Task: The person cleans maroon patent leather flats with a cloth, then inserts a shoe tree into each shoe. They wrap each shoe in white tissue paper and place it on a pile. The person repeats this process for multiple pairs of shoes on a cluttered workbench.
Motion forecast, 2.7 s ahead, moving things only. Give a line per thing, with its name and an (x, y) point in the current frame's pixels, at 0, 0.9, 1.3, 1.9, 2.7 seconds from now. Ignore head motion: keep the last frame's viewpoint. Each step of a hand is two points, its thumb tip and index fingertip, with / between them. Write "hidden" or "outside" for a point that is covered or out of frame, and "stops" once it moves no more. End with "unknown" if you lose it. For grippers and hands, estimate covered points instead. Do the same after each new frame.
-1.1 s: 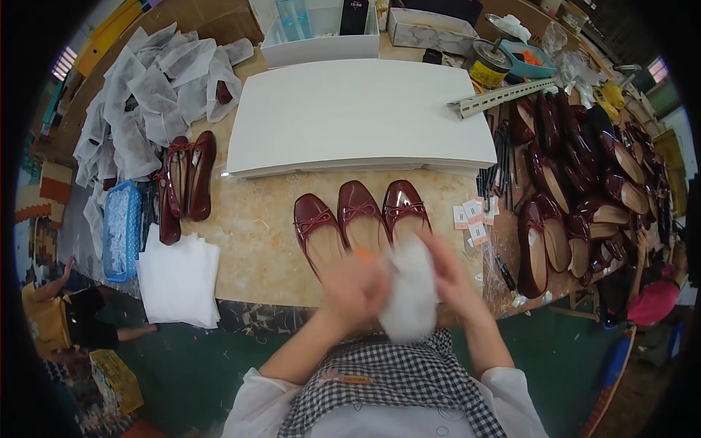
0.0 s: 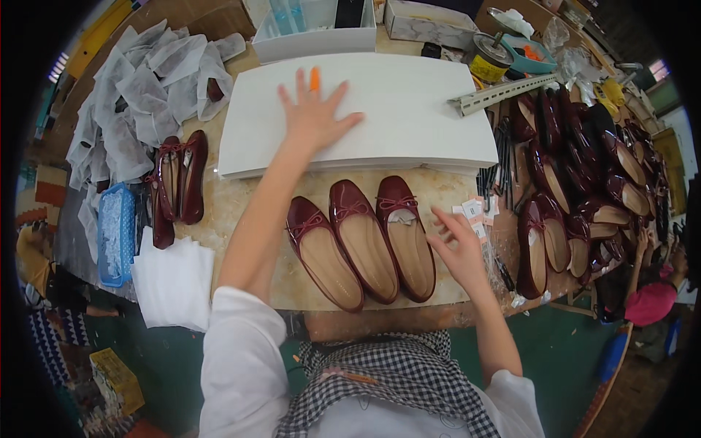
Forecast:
white tissue paper sheet: (356, 109) (396, 216) (356, 225) (358, 221) hidden
white tissue paper sheet: hidden (352, 112) (352, 112) (349, 109) (357, 215)
left hand: (369, 120)/(361, 87) (371, 255)/(372, 240) (404, 295)/(392, 296) (355, 111)/(348, 90) (342, 270)/(341, 259)
right hand: (432, 239)/(436, 209) (385, 239)/(387, 198) (363, 232)/(359, 214) (403, 245)/(400, 222) (352, 247)/(342, 220)

